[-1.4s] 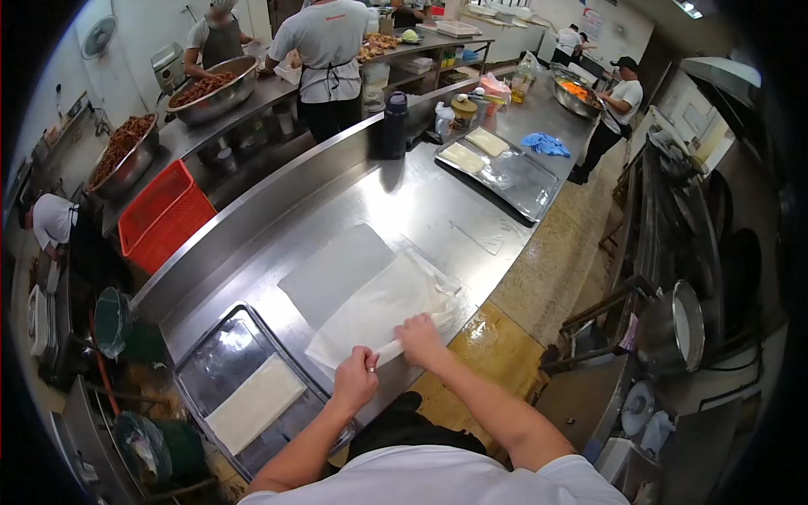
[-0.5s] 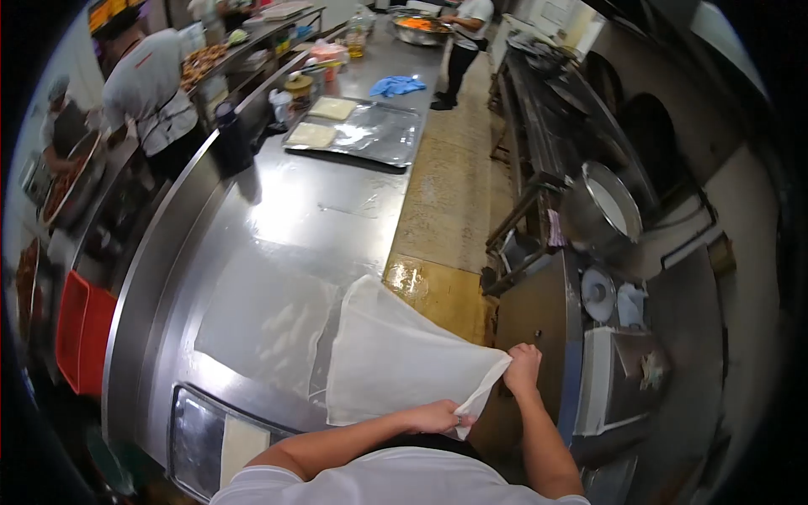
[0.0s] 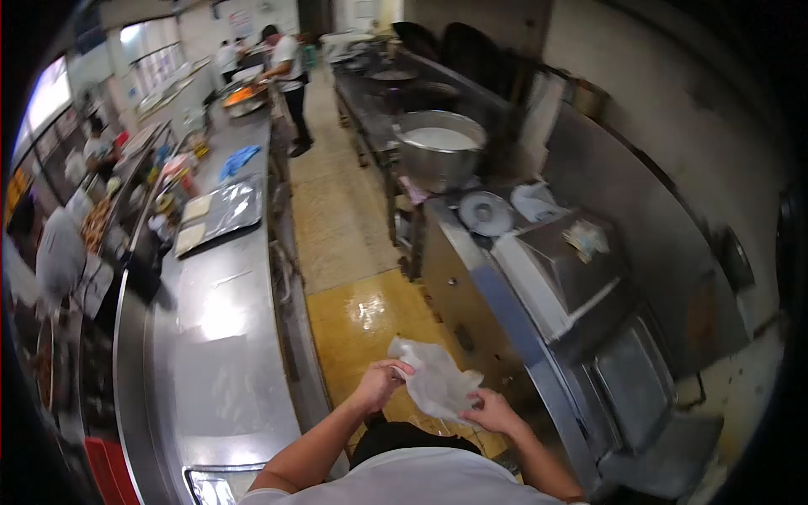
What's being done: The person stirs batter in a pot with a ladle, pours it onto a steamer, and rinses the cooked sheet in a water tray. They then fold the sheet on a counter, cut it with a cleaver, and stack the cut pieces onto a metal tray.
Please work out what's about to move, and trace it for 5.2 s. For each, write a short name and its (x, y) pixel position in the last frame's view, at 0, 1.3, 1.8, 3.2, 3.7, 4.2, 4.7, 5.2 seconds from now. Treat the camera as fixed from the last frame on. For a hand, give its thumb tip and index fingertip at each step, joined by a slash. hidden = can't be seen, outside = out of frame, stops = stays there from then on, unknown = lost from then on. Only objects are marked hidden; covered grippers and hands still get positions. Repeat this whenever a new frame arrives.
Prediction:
white steaming cloth: (436, 379) (653, 363) (644, 369) (671, 365) (670, 369) (636, 377) (659, 354) (664, 345)
left hand: (405, 376)/(412, 372) (631, 356)/(632, 356) (615, 372)/(611, 367) (694, 329)/(703, 329) (689, 340)/(699, 341) (634, 357)/(630, 356) (677, 319)/(684, 318) (685, 296)/(693, 293)
right hand: (463, 416)/(468, 397) (645, 412)/(653, 404) (629, 405)/(627, 407) (664, 385)/(664, 378) (674, 369)/(674, 364) (648, 397)/(649, 394) (652, 367)/(650, 364) (658, 371)/(656, 365)

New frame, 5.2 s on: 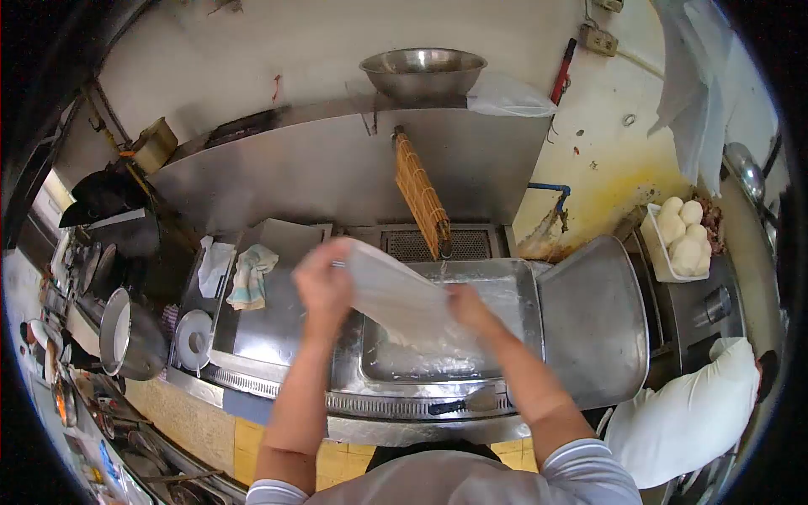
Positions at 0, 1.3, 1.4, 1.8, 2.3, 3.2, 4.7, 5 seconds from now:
white steaming cloth: (404, 307) (426, 333) (432, 332) (404, 307) (411, 317) (403, 319) (424, 340) (426, 338)
left hand: (340, 263)/(346, 246) (403, 347)/(398, 345) (412, 335)/(407, 335) (335, 259)/(338, 246) (332, 292)/(341, 272) (332, 288)/(337, 272) (427, 285)/(432, 277) (364, 311)/(363, 312)
right hand: (451, 300)/(444, 294) (471, 334)/(470, 330) (473, 326)/(473, 321) (478, 304)/(474, 300) (482, 302)/(477, 297) (465, 305)/(460, 299) (444, 310)/(439, 310) (492, 326)/(491, 322)

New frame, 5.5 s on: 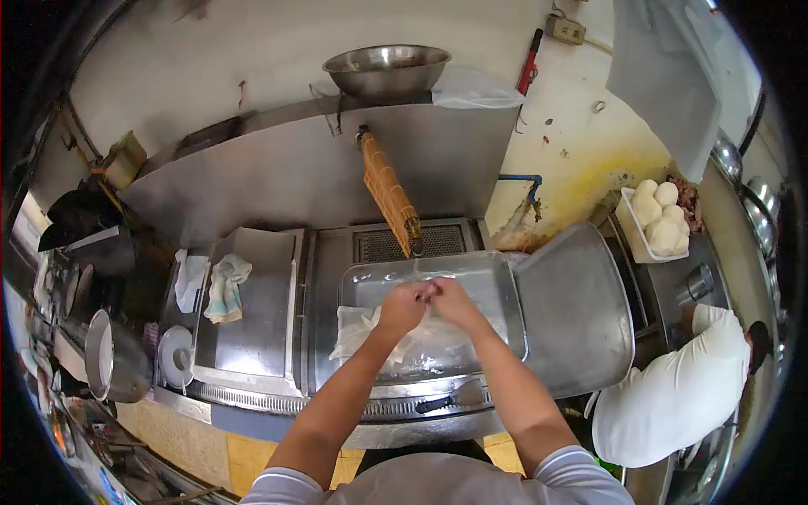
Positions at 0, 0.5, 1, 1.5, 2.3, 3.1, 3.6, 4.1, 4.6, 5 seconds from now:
white steaming cloth: (418, 335) (406, 332) (399, 329) (407, 347) (417, 347) (395, 329) (417, 333) (401, 337) (384, 324) (400, 344)
left hand: (424, 294)/(425, 290) (370, 296)/(373, 289) (315, 314)/(311, 315) (434, 300)/(432, 289) (397, 298)/(406, 284) (337, 296)/(335, 295) (404, 282)/(408, 275) (371, 293)/(384, 278) (345, 294)/(356, 276) (369, 293)/(374, 283)
right hand: (430, 295)/(423, 294) (428, 302)/(424, 298) (470, 290)/(469, 290) (436, 291)/(430, 280) (407, 305)/(400, 288) (461, 307)/(458, 302) (411, 294)/(406, 290) (398, 300)/(388, 293) (396, 310)/(392, 308) (388, 305)/(380, 293)

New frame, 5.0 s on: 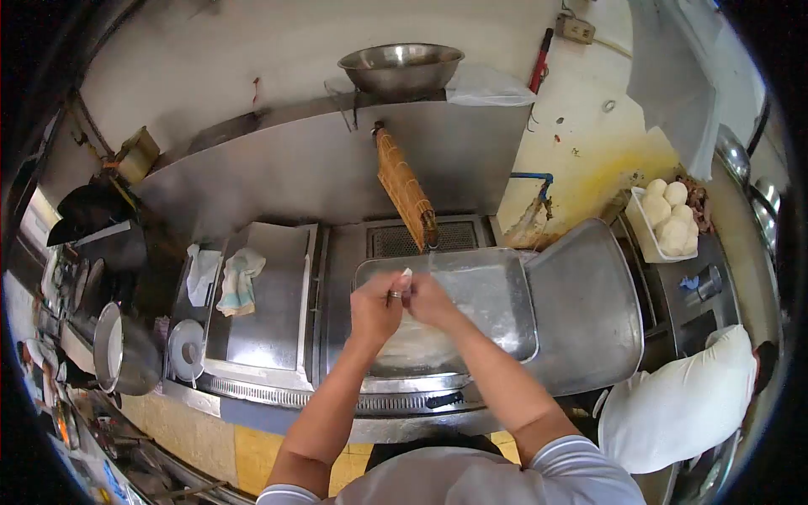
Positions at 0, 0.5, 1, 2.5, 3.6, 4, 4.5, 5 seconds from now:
white steaming cloth: (414, 336) (435, 327) (483, 308) (445, 296) (440, 295) (440, 295) hidden hidden
left hand: (384, 285)/(389, 275) (433, 271)/(434, 273) (422, 327)/(413, 332) (411, 327)/(406, 318) (382, 391)/(373, 378) (286, 475)/(274, 465) outside outside
right hand: (402, 299)/(394, 287) (440, 280)/(436, 279) (556, 234)/(551, 239) (485, 341)/(489, 333) (335, 421)/(330, 406) (264, 487)/(256, 475) outside outside

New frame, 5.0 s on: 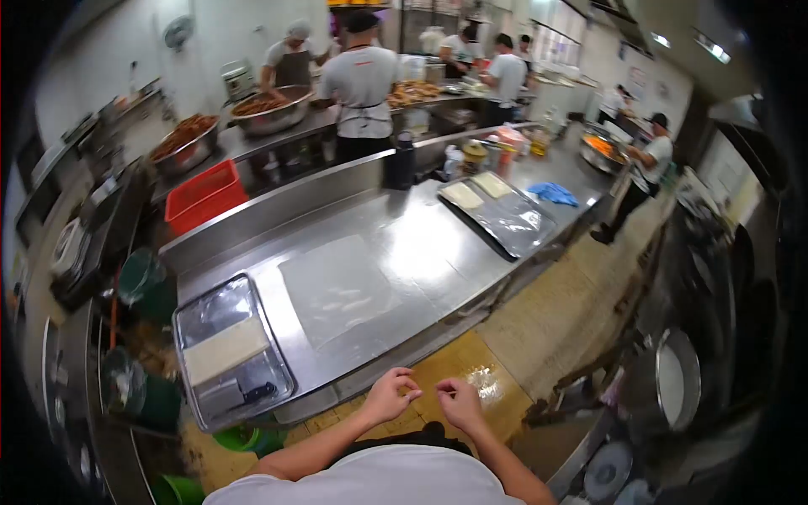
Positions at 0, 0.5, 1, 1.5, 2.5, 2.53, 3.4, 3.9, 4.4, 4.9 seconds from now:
translucent rice noodle sheet: (337, 288) (337, 288) (337, 288) (345, 299) (343, 298) (343, 298) (344, 302) (343, 299) (346, 307) (347, 310)
left hand: (420, 395)/(416, 387) (429, 382)/(421, 371) (294, 288)/(290, 292) (280, 260)/(275, 260) (287, 254)/(286, 259) (287, 255)/(285, 259) (284, 255)/(281, 259) (286, 256)/(281, 260) (292, 305)/(291, 303) (291, 290)/(289, 290)
right hand: (436, 390)/(439, 387) (437, 347)/(439, 333) (372, 276)/(376, 265) (322, 246)/(327, 243) (311, 225)/(314, 226) (310, 226)/(312, 226) (347, 235)/(346, 238) (355, 228)/(355, 231) (377, 270)/(373, 266) (363, 265)/(372, 248)

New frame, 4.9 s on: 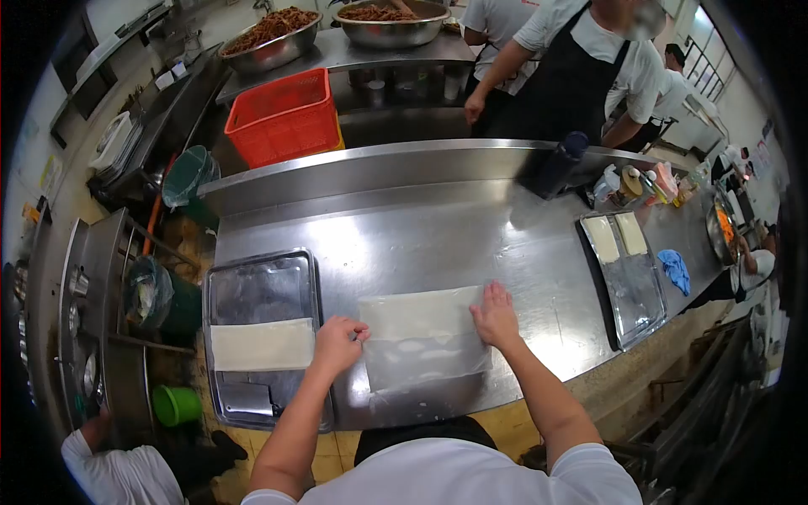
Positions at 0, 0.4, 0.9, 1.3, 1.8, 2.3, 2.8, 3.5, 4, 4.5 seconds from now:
translucent rice noodle sheet: (424, 338) (419, 334) (421, 335) (417, 331) (424, 333) (426, 338) (430, 354) (428, 378) stops
left hand: (367, 335)/(364, 331) (353, 303)/(353, 299) (373, 306)/(365, 298) (374, 307)/(366, 305) (377, 306)/(371, 305) (372, 317)/(365, 313) (370, 350)/(366, 344) (357, 378)/(354, 370) (367, 373)/(361, 362) (382, 373)/(375, 380)
right hand: (470, 309)/(488, 286) (351, 334)/(362, 304) (459, 306)/(478, 285) (396, 297)/(389, 287) (472, 297)/(463, 296) (485, 303)/(483, 304) (501, 332)/(499, 330) (440, 362)/(439, 354) (372, 369)/(373, 361) (442, 386)/(444, 376)

